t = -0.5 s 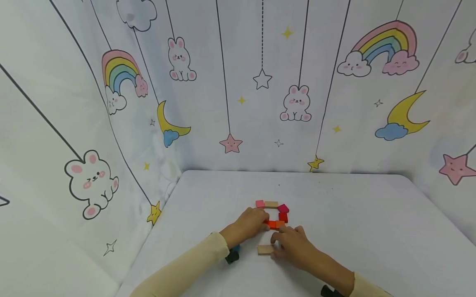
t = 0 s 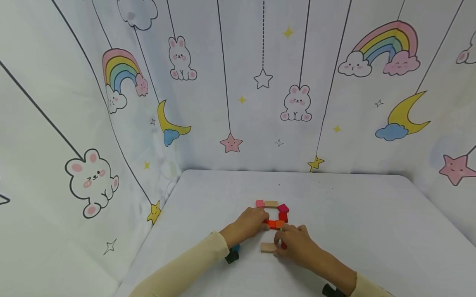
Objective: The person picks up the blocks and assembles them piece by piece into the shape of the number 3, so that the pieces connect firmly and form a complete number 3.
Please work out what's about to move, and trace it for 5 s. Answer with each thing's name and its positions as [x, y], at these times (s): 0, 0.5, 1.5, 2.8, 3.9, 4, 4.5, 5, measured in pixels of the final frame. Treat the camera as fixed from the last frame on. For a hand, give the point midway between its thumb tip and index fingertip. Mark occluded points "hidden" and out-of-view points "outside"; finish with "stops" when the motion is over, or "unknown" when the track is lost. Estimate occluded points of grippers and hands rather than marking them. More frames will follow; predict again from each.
blue cube block: [236, 247] [236, 247] [236, 247] [236, 247] [235, 248] [235, 248] [241, 247] [252, 245]
right hand: [277, 253] [279, 254] [282, 256] [258, 254] [236, 251] [236, 252] [244, 253] [254, 251]

